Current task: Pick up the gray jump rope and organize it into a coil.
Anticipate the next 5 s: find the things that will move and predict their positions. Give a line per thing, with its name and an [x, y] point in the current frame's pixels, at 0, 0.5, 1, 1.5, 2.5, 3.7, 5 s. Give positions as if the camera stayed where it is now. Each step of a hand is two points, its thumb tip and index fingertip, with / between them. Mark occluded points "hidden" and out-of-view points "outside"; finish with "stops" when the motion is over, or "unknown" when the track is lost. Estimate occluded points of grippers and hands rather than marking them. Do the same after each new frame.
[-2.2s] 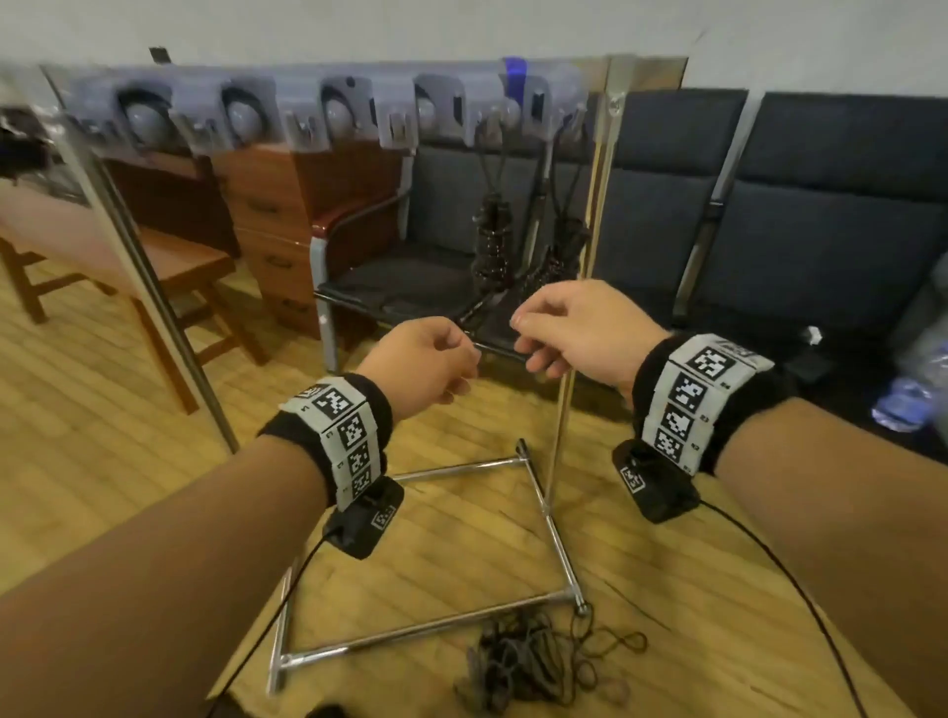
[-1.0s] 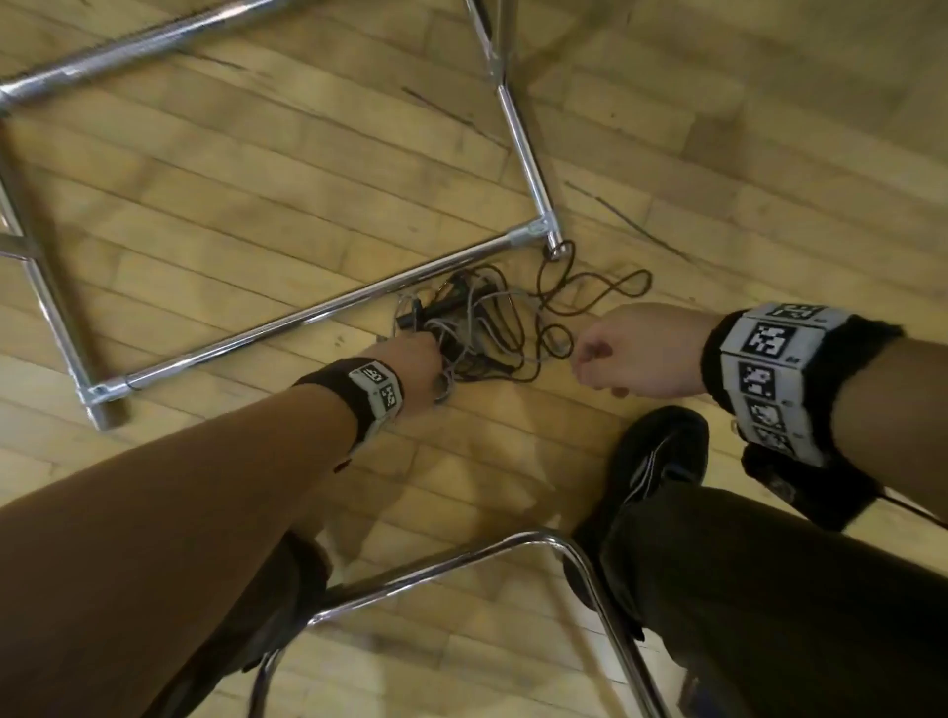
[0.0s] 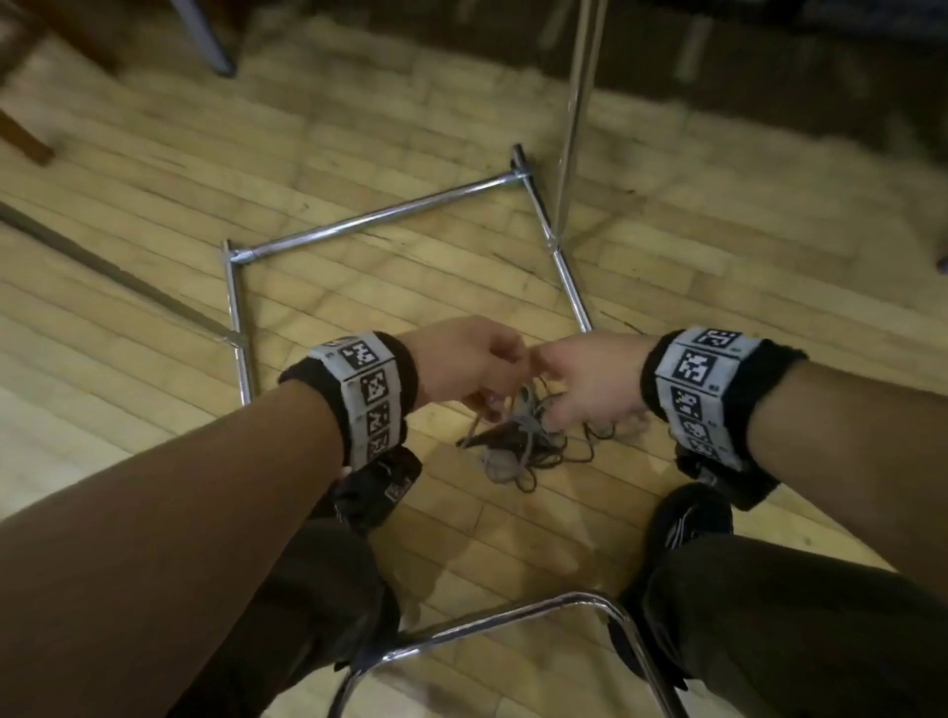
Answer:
gray jump rope with black handles: [518, 422] [522, 325] [498, 263] [511, 271] [544, 298] [533, 327] [542, 280]
left hand: [514, 394]/[519, 387] [479, 277]/[456, 163] [484, 235]/[494, 249] [442, 263]/[444, 295] [587, 297]/[561, 288] [543, 198]/[550, 226] [547, 180]/[544, 226]
right hand: [536, 421]/[528, 385] [545, 218]/[515, 257] [586, 184]/[574, 242] [642, 167]/[644, 230] [565, 190]/[534, 214] [564, 247]/[533, 250] [530, 235]/[535, 286]

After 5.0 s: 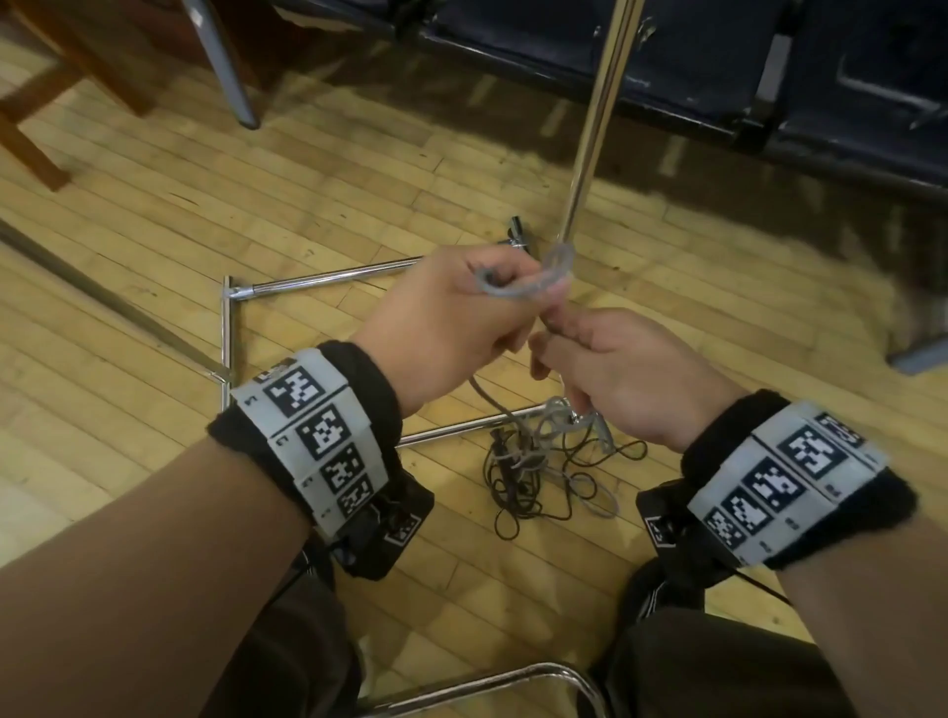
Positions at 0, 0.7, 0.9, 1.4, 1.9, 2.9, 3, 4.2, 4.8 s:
gray jump rope with black handles: [541, 363] [535, 373] [531, 374] [501, 309] [505, 371] [491, 344] [495, 364] [471, 311] [479, 376]
left hand: [552, 284]/[547, 322] [523, 324]/[515, 329] [542, 340]/[554, 334] [449, 169]/[434, 210] [504, 338]/[530, 266] [481, 301]/[486, 225] [507, 342]/[533, 289] [461, 215]/[474, 247] [494, 342]/[519, 292]
right hand: [533, 324]/[534, 368] [536, 329]/[542, 373] [535, 340]/[542, 377] [556, 384]/[555, 400] [526, 320]/[522, 359] [539, 326]/[540, 364] [534, 326]/[536, 367] [556, 339]/[558, 374] [535, 336]/[534, 375]

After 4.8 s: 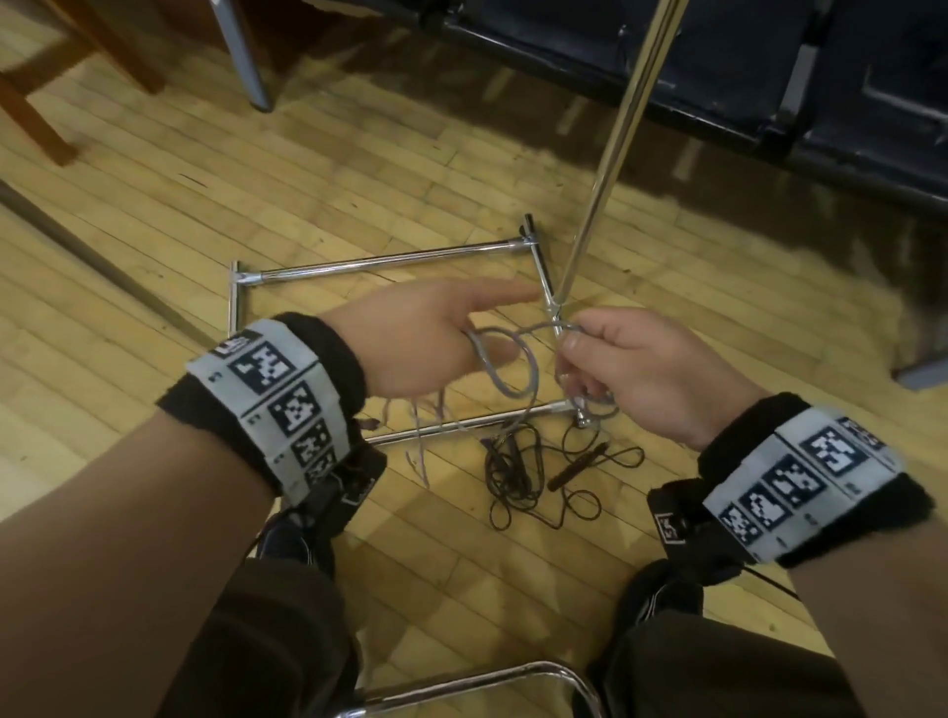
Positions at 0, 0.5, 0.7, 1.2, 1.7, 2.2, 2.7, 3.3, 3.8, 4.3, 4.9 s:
gray jump rope with black handles: [504, 373] [520, 321] [494, 291] [504, 414] [494, 274] [488, 368] [506, 332] [520, 372] [494, 285] [481, 311] [515, 324]
left hand: [521, 340]/[547, 290] [515, 224]/[525, 264] [412, 181]/[425, 218] [547, 342]/[527, 364] [411, 152]/[426, 186] [505, 283]/[531, 258] [502, 223]/[485, 277] [553, 312]/[539, 332] [473, 195]/[465, 235] [494, 242]/[488, 282] [522, 268]/[520, 306]
right hand: [563, 335]/[559, 375] [576, 357]/[575, 388] [595, 367]/[588, 395] [546, 364]/[556, 388] [570, 361]/[589, 387] [534, 341]/[542, 387] [538, 376]/[539, 396] [552, 342]/[543, 371] [554, 371]/[547, 398] [586, 314]/[561, 333] [605, 294]/[568, 297]

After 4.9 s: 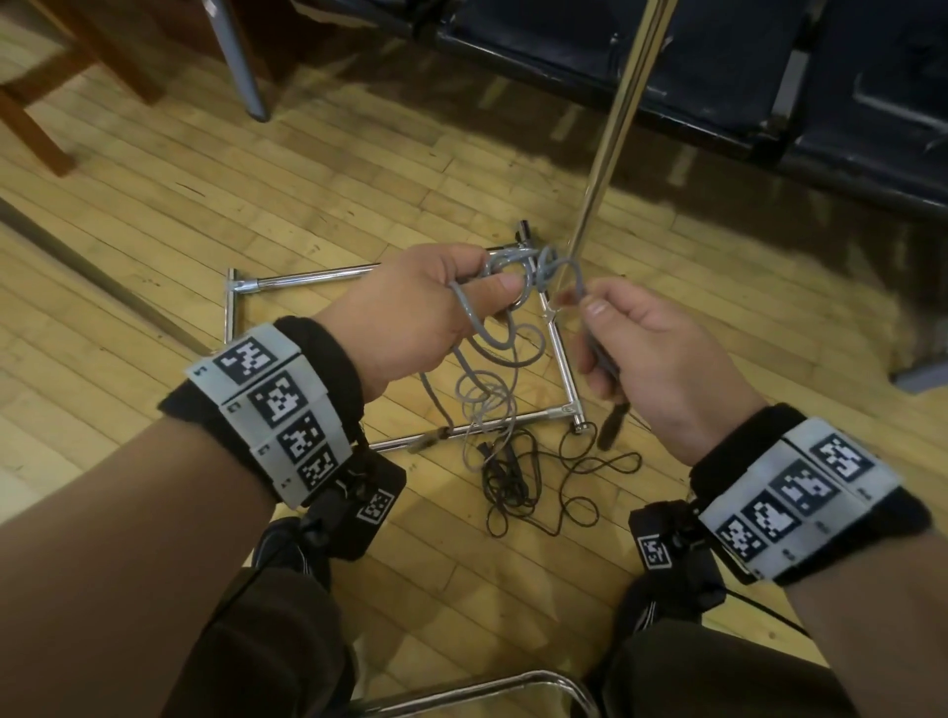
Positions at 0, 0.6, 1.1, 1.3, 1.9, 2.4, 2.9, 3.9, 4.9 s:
gray jump rope with black handles: [504, 333] [497, 354] [503, 367] [504, 349] [505, 383] [513, 392] [497, 341] [487, 326] [521, 342]
left hand: [510, 277]/[507, 315] [517, 313]/[515, 335] [531, 337]/[533, 347] [484, 310]/[529, 333] [520, 332]/[521, 363] [529, 387]/[532, 374] [500, 311]/[517, 304] [485, 254]/[486, 275] [529, 324]/[531, 345]
right hand: [593, 303]/[556, 306] [583, 314]/[568, 344] [569, 326]/[544, 331] [583, 322]/[558, 318] [570, 374]/[559, 372] [549, 352]/[541, 362] [572, 325]/[556, 337] [558, 342]/[543, 350] [570, 305]/[538, 307]

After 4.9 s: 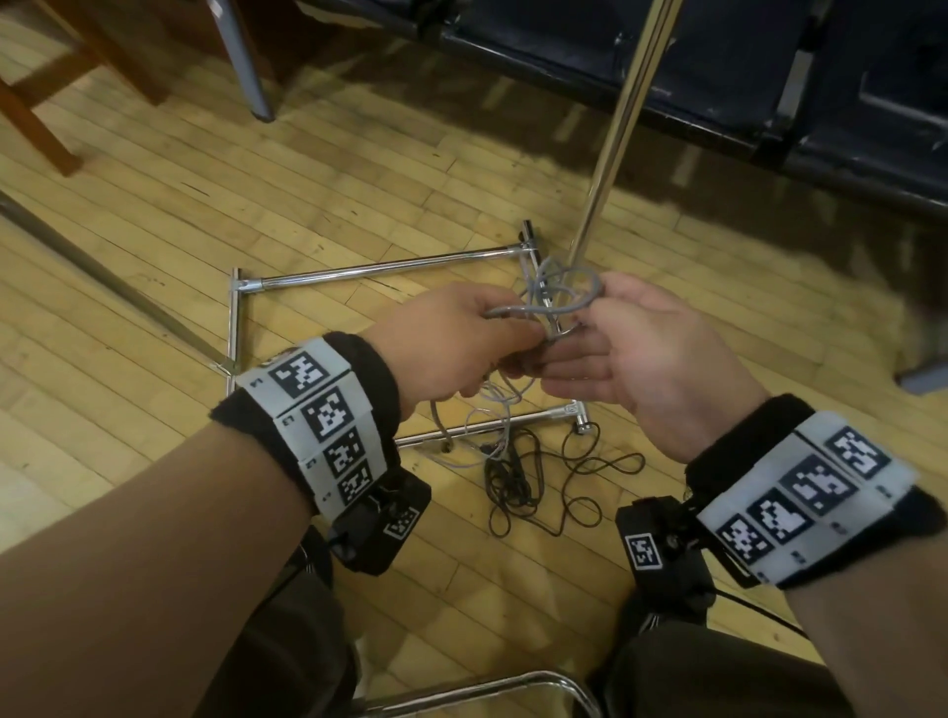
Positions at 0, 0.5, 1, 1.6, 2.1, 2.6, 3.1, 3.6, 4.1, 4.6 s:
gray jump rope with black handles: [526, 340] [543, 359] [518, 387] [536, 343] [533, 347] [534, 360] [550, 338] [550, 330] [529, 336] [511, 352]
left hand: [533, 323]/[536, 344] [551, 356]/[564, 374] [557, 284]/[569, 318] [567, 336]/[563, 346] [586, 342]/[588, 325] [555, 377]/[540, 383] [538, 370]/[534, 374] [526, 351]/[514, 369] [507, 355]/[492, 361] [465, 294]/[466, 329]
right hand: [574, 304]/[543, 306] [647, 272]/[628, 274] [605, 253]/[564, 283] [660, 248]/[641, 264] [581, 294]/[602, 272] [613, 285]/[598, 288] [715, 226]/[723, 207] [708, 235]/[689, 225] [661, 237]/[614, 245] [641, 243]/[604, 265]

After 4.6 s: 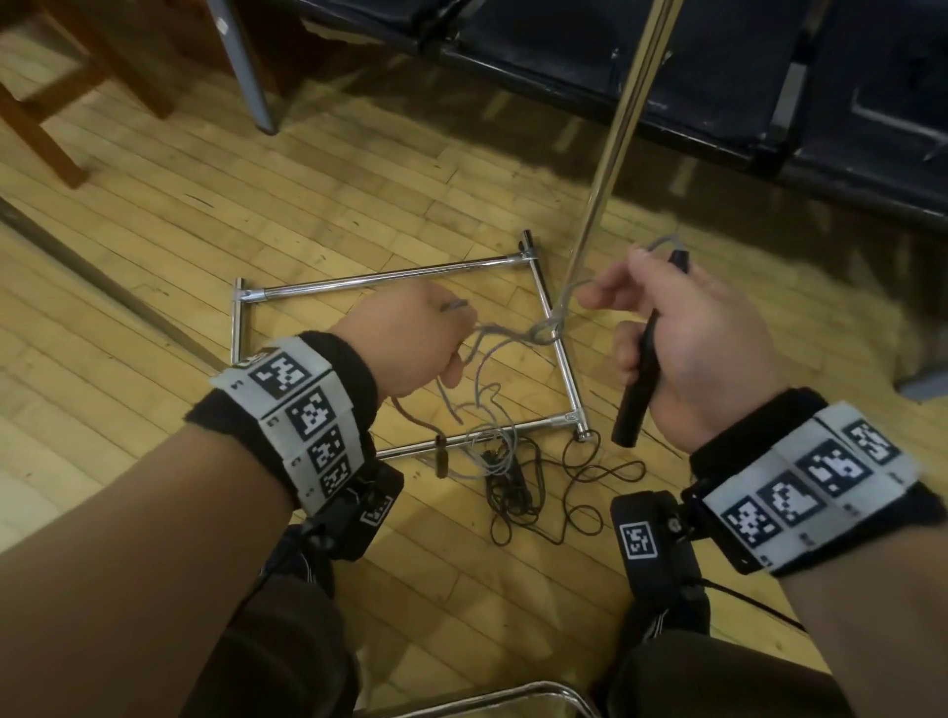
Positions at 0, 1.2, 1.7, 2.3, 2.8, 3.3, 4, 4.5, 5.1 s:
gray jump rope with black handles: [511, 363] [522, 412] [528, 371] [539, 412] [483, 315] [519, 349] [554, 362] [559, 351] [539, 361]
left hand: [466, 305]/[466, 339] [530, 422]/[533, 428] [506, 379]/[496, 394] [516, 396]/[510, 403] [382, 206]/[364, 227] [495, 337]/[494, 322] [531, 335]/[534, 345] [517, 352]/[498, 354] [546, 348]/[536, 349]
right hand: [637, 256]/[601, 278] [541, 364]/[543, 401] [750, 253]/[717, 282] [559, 371]/[552, 369] [590, 390]/[579, 409] [573, 358]/[563, 360] [595, 333]/[575, 356] [611, 327]/[598, 321] [595, 316]/[603, 313]

